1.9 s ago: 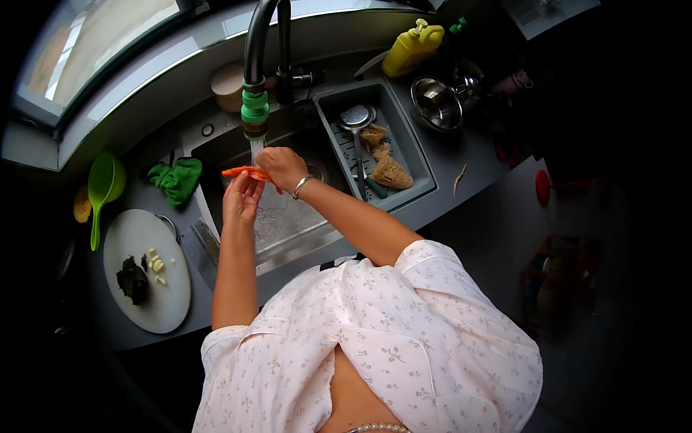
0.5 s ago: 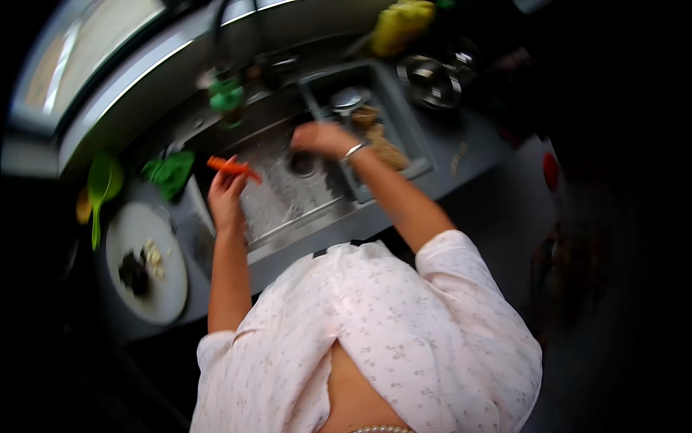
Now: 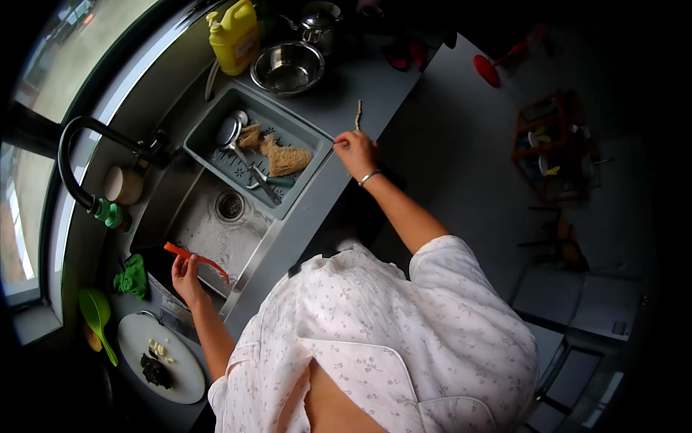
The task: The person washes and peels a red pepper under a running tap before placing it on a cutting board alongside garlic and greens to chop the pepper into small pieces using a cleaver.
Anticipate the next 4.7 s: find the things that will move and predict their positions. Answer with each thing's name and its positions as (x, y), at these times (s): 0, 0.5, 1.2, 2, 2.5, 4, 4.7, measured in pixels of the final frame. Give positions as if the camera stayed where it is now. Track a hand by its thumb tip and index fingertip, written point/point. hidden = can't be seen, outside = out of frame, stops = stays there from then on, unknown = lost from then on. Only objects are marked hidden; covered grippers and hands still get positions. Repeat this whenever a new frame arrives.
long red pepper: (197, 259) (235, 217) (372, 61) (428, 19) (445, 33) (360, 323) (309, 423)
thin beige vegetable scrap: (358, 115) (361, 109) (472, 79) (459, 25) hidden hidden hidden
left hand: (193, 257)/(183, 253) (230, 213)/(216, 213) (373, 57)/(359, 49) (428, 14)/(417, 10) (444, 28)/(434, 26) (353, 337)/(342, 335) (310, 422)/(298, 424)
right hand: (337, 146)/(339, 144) (366, 127)/(368, 129) (476, 77)/(480, 83) (462, 24)/(463, 28) (454, 61)/(457, 64) (262, 201)/(239, 202) (251, 350)/(242, 348)

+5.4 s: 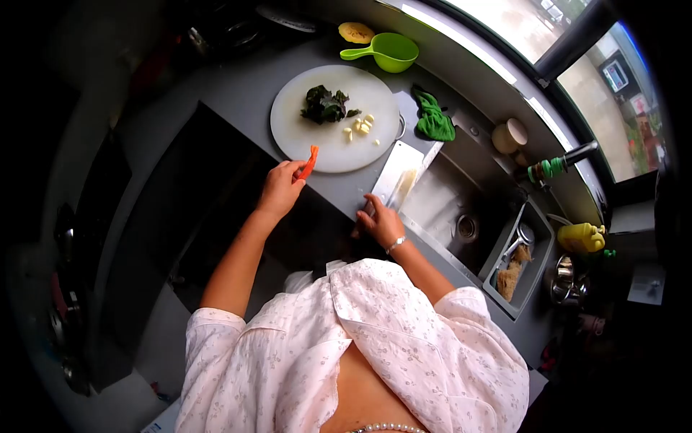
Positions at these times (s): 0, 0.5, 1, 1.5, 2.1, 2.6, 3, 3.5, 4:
long red pepper: (308, 166) (294, 111) (311, 102) (305, 86) (305, 108) (317, 129) (330, 129) (323, 133) (322, 135)
bunch of dark leafy greens: (325, 105) (325, 105) (325, 101) (318, 89) stops
cleaver with wooden handle: (395, 182) (395, 182) (395, 182) (395, 182) (395, 182) (395, 182) (395, 180) (397, 177) (406, 173)
left hand: (302, 181)/(304, 163) (295, 109)/(294, 99) (313, 93)/(317, 86) (302, 82)/(308, 74) (293, 107)/(303, 99) (308, 128)/(316, 122) (320, 128)/(328, 120) (301, 134)/(307, 118) (292, 134)/(296, 122)
right hand: (361, 214)/(368, 199) (327, 127)/(351, 103) (326, 112)/(343, 92) (323, 101)/(337, 85) (289, 49)/(289, 43) (363, 90)/(366, 93) (376, 193)/(386, 202) (364, 197)/(383, 190) (379, 196)/(393, 190)

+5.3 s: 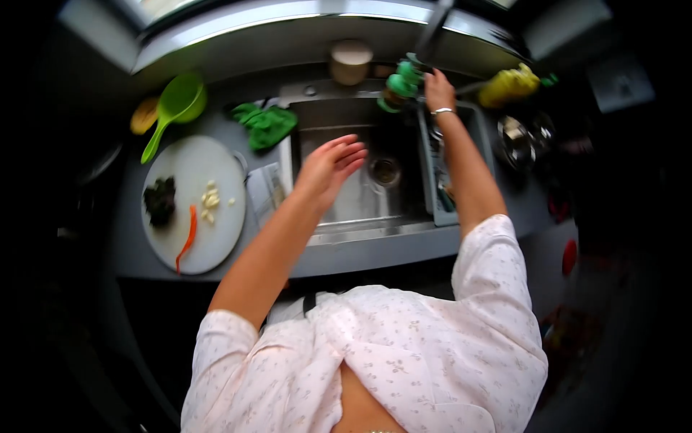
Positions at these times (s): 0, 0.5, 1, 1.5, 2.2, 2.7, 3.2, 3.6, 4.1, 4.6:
green cloth: (264, 123) (264, 123) (264, 123) (264, 123) (264, 123) (264, 123) (266, 119) (269, 110) (299, 137) (279, 143)
left hand: (345, 145)/(351, 137) (374, 109)/(382, 106) (360, 106)/(374, 103) (373, 110)/(382, 113) (370, 119)/(381, 119) (306, 123)/(302, 111) (267, 135)/(271, 118) (259, 104)/(261, 103) (285, 126)/(288, 120) (267, 163)/(257, 143)
right hand: (428, 72)/(434, 68) (435, 77)/(430, 74) (370, 104)/(365, 111) (377, 118)/(369, 116) (377, 123)/(365, 130) (368, 123)/(362, 131) (413, 101)/(410, 100) (398, 116)/(402, 105) (312, 145)/(305, 131) (269, 138)/(252, 148)

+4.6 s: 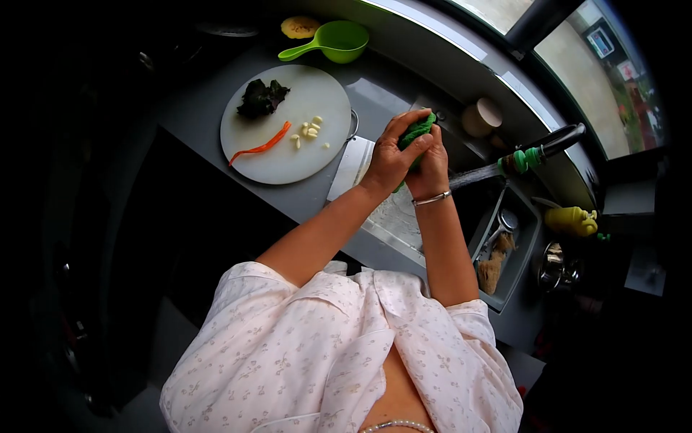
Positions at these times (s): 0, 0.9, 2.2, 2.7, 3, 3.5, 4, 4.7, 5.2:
cleaver with wooden handle: (348, 173) (348, 173) (348, 173) (348, 173) (348, 173) (347, 176) (285, 170) (241, 155) (237, 151)
green cloth: (415, 132) (388, 134) (404, 93) stops
left hand: (428, 135)/(429, 117) (411, 111)/(416, 117) (366, 179)/(371, 169) (258, 162)/(259, 154) (222, 157)/(223, 151) (230, 162)/(228, 154) stops
right hand: (433, 122)/(413, 118) (415, 131)/(424, 129) (516, 179)/(523, 173) (479, 204)/(484, 195) (358, 207)/(357, 201) (314, 211)/(333, 187) (275, 222)/(282, 197) (237, 193)/(249, 186) (236, 185)/(245, 182)

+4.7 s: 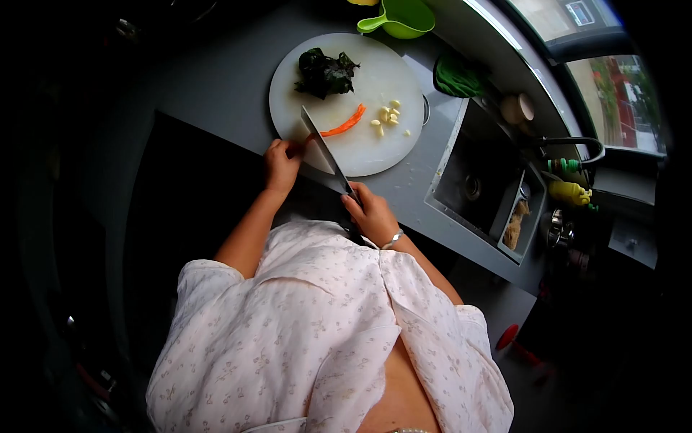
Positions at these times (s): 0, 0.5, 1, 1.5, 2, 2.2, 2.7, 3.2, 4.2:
long red pepper: (338, 129) (338, 132) (353, 128) (353, 128) (353, 128) (353, 128) (353, 128) (353, 125) (352, 120)
cleaver with wooden handle: (324, 148) (318, 141) (385, 154) (479, 233) (496, 294) (490, 311) (500, 263) (445, 157) (344, 130)
small red pepper tip: hidden hidden (316, 153) (432, 194) (493, 247) (521, 262) stops
left hand: (301, 150)/(298, 148) (299, 149)/(294, 147) (322, 160)/(320, 160) (446, 206)/(442, 204) (505, 258)/(503, 252) (530, 273)/(529, 265) (488, 244)/(492, 238) (359, 163)/(358, 154) (342, 133)/(340, 129)
right hand: (344, 199)/(348, 188) (338, 190)/(342, 183) (404, 225)/(407, 209) (478, 278)/(480, 270) (490, 315)/(489, 312) (484, 325)/(480, 327) (491, 291)/(492, 285) (460, 216)/(465, 199) (379, 166)/(379, 154)

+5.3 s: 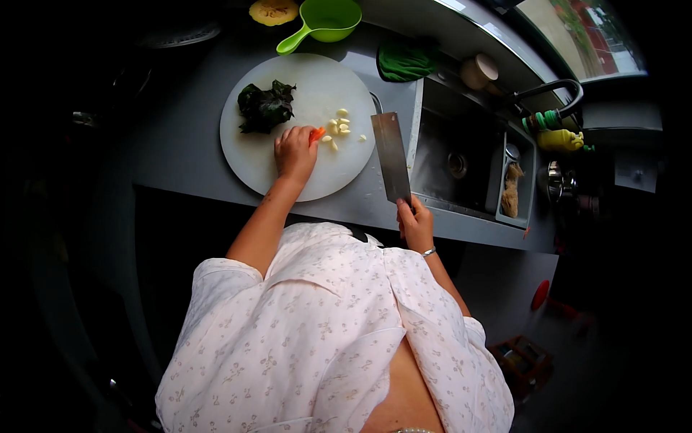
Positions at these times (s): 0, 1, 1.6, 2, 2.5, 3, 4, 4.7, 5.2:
long red pepper: (316, 135) (342, 144) (337, 146) (342, 143) (339, 141) (337, 142) hidden (336, 141) (337, 140)
cleaver with wooden handle: (391, 159) (368, 150) (360, 145) (352, 140) (358, 133) (349, 129) (339, 135) (342, 125) (341, 121)
left hand: (314, 145)/(311, 133) (343, 143)/(349, 107) (342, 150)/(338, 130) (338, 144)/(338, 133) (340, 142)/(334, 132) (342, 141)/(332, 131) (335, 135)/(327, 133) (336, 143)/(327, 132) (332, 143)/(329, 134)
right hand: (400, 201)/(396, 199) (372, 187)/(369, 187) (368, 186)/(370, 181) (371, 182)/(373, 173) (380, 172)/(378, 165) (379, 161)/(378, 156) (370, 172)/(369, 162) (371, 159)/(370, 155) (368, 157)/(366, 153)

